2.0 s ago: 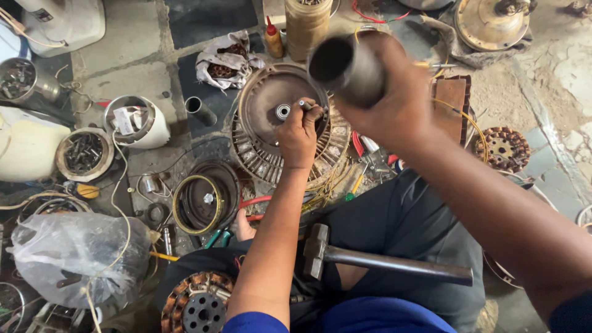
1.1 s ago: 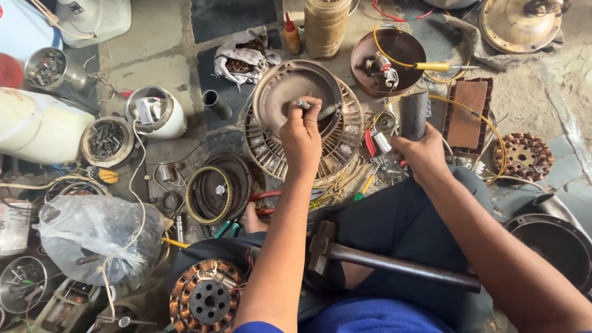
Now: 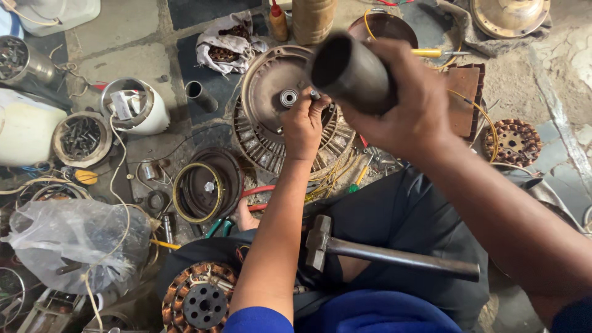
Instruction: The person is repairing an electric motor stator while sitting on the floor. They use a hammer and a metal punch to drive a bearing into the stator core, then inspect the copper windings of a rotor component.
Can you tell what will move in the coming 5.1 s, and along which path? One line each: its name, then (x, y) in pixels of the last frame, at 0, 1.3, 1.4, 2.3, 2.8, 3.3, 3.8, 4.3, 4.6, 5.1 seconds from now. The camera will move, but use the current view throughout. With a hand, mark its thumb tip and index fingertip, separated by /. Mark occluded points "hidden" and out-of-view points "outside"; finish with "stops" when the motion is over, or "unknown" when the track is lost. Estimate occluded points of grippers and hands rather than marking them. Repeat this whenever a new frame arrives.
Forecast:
large dark steel pipe: (353, 74) (360, 63) (354, 76) (330, 89) (344, 64) (361, 66) (339, 91) (372, 72) (372, 64) (358, 66)
small metal punch: (315, 97) (307, 93) (310, 96) (311, 96) (312, 97) (306, 95) (305, 96) (302, 94) (304, 85) (314, 86)
left hand: (324, 93)/(319, 89) (321, 93)/(315, 94) (323, 95)/(316, 94) (323, 96)/(315, 89) (323, 99)/(317, 95) (319, 95)/(311, 94) (318, 96)/(312, 91) (313, 95)/(306, 95) (316, 86)/(309, 88) (327, 86)/(318, 85)
right hand: (343, 104)/(365, 52) (361, 94)/(378, 49) (355, 102)/(369, 59) (341, 117)/(351, 74) (341, 101)/(359, 45) (363, 94)/(377, 49) (351, 119)/(360, 72) (365, 106)/(384, 82) (363, 99)/(381, 63) (356, 97)/(371, 56)

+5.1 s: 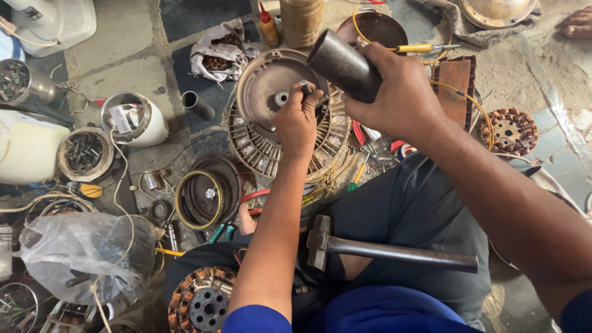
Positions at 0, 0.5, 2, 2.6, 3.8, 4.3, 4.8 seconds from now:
large dark steel pipe: (346, 67) (336, 44) (382, 20) (380, 107) (375, 107) (379, 103) (359, 68)
small metal punch: (306, 88) (305, 96) (311, 89) (271, 90) (294, 98) (304, 81) (309, 83)
left hand: (319, 87)/(310, 87) (317, 95)/(310, 94) (323, 89)/(316, 88) (282, 86)/(283, 86) (306, 104)/(293, 93) (313, 85)/(303, 74) (320, 86)/(315, 80)
right hand: (346, 97)/(358, 56) (336, 80)/(352, 37) (361, 60)/(399, 3) (365, 126)/(382, 111) (363, 127)/(380, 114) (363, 123)/(380, 110) (353, 102)/(372, 66)

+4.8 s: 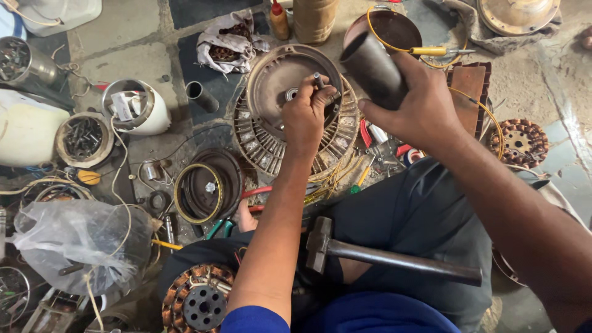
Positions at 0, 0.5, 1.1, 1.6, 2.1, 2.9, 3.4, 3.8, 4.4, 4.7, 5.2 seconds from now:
large dark steel pipe: (374, 70) (376, 57) (349, 90) (378, 71) (393, 110) (388, 112) (384, 80) (378, 43) (391, 31) (387, 45) (348, 76)
small metal punch: (319, 81) (326, 85) (324, 87) (323, 88) (305, 100) (299, 76) (317, 84) (325, 90) (314, 89) (323, 92) (324, 94)
left hand: (330, 86)/(325, 78) (337, 89)/(327, 84) (337, 91)/(327, 86) (334, 91)/(328, 85) (314, 110)/(300, 97) (300, 89)/(299, 78) (330, 91)/(324, 83) (336, 94)/(331, 84) (327, 93)/(320, 86) (335, 96)/(328, 89) (339, 96)/(331, 90)
right hand: (364, 105)/(387, 69) (353, 92)/(378, 45) (357, 112)/(374, 71) (383, 107)/(397, 61) (377, 131)/(394, 116) (377, 134)/(393, 116) (375, 117)/(398, 83) (363, 82)/(395, 30) (383, 67)/(412, 6) (362, 84)/(389, 36) (347, 100)/(371, 58)

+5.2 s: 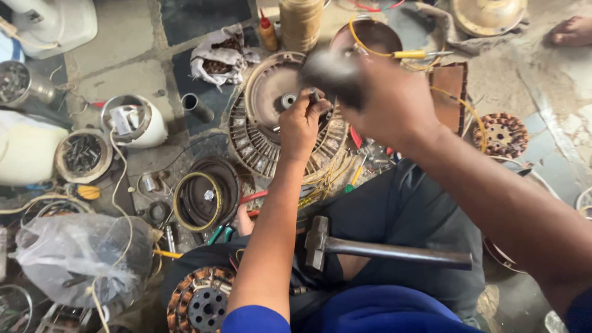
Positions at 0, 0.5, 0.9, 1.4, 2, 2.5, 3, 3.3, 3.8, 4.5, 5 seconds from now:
large dark steel pipe: (335, 78) (340, 93) (394, 33) (358, 75) (380, 28) (384, 43) (380, 122) (382, 122) (348, 82) (346, 78) (365, 85)
small metal punch: (314, 97) (312, 96) (310, 95) (309, 97) (316, 96) (304, 95) (303, 91) (305, 95) (304, 88) (302, 100) (307, 100)
left hand: (328, 98)/(321, 94) (321, 100)/(317, 90) (323, 98)/(316, 94) (323, 101)/(315, 96) (327, 102)/(322, 95) (319, 99)/(315, 94) (313, 95)/(307, 88) (318, 99)/(312, 92) (316, 91)/(312, 85) (315, 100)/(311, 98) (319, 100)/(314, 101)
right hand: (335, 100)/(354, 61) (349, 119)/(356, 74) (378, 59)/(407, 6) (359, 104)/(373, 59) (383, 66)/(407, 16) (377, 79)/(402, 44) (369, 143)/(388, 121) (370, 145)/(382, 129) (334, 104)/(351, 79) (322, 94)/(345, 81) (349, 111)/(374, 90)

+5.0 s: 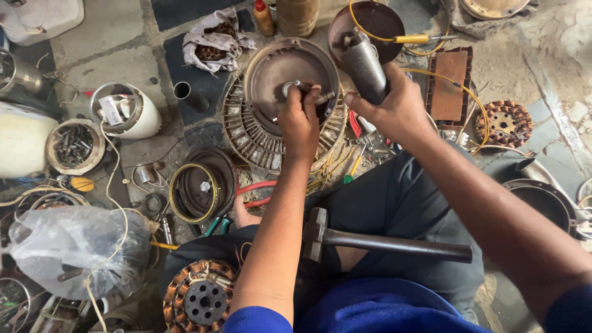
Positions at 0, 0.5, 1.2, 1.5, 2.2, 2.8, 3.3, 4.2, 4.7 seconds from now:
large dark steel pipe: (364, 71) (350, 64) (384, 44) (367, 72) (377, 29) (348, 66) (347, 63) (347, 95) (383, 30)
small metal punch: (303, 87) (312, 91) (305, 91) (313, 89) (307, 99) (309, 101) (310, 88) (313, 85) (314, 83)
right hand: (347, 99)/(374, 76) (348, 100)/(367, 50) (382, 78)/(407, 35) (347, 104)/(366, 63) (378, 64)/(406, 24) (324, 89)/(347, 60) (314, 73)/(341, 45) (354, 119)/(357, 73) (366, 77)/(410, 22)

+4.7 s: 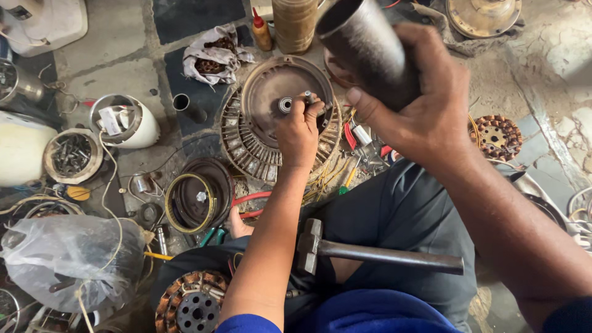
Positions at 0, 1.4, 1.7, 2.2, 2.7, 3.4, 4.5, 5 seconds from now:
large dark steel pipe: (370, 54) (380, 44) (340, 99) (361, 152) (326, 183) (330, 204) stops
small metal punch: (309, 98) (307, 102) (317, 118) (334, 147) hidden hidden hidden hidden
steel motor shaft: (315, 128) (315, 128) (315, 128) (315, 128) (315, 120) outside (272, 330) outside
copper-wound stator with lead wires: (197, 311) (197, 311) (197, 311) (197, 311) (197, 311) (197, 311) (178, 314) (200, 295)
left hand: (319, 99)/(312, 96) (320, 103)/(312, 100) (319, 105)/(312, 105) (342, 152)/(338, 141) (304, 119)/(298, 109) (348, 260)/(342, 241) outside/(156, 286) outside/(177, 260)
right hand: (356, 96)/(396, 46) (377, 78)/(409, 27) (349, 121)/(359, 89) (355, 184)/(346, 158) (343, 192)/(324, 171) (380, 220)/(372, 205) (332, 246)/(328, 244) (310, 250)/(306, 247)

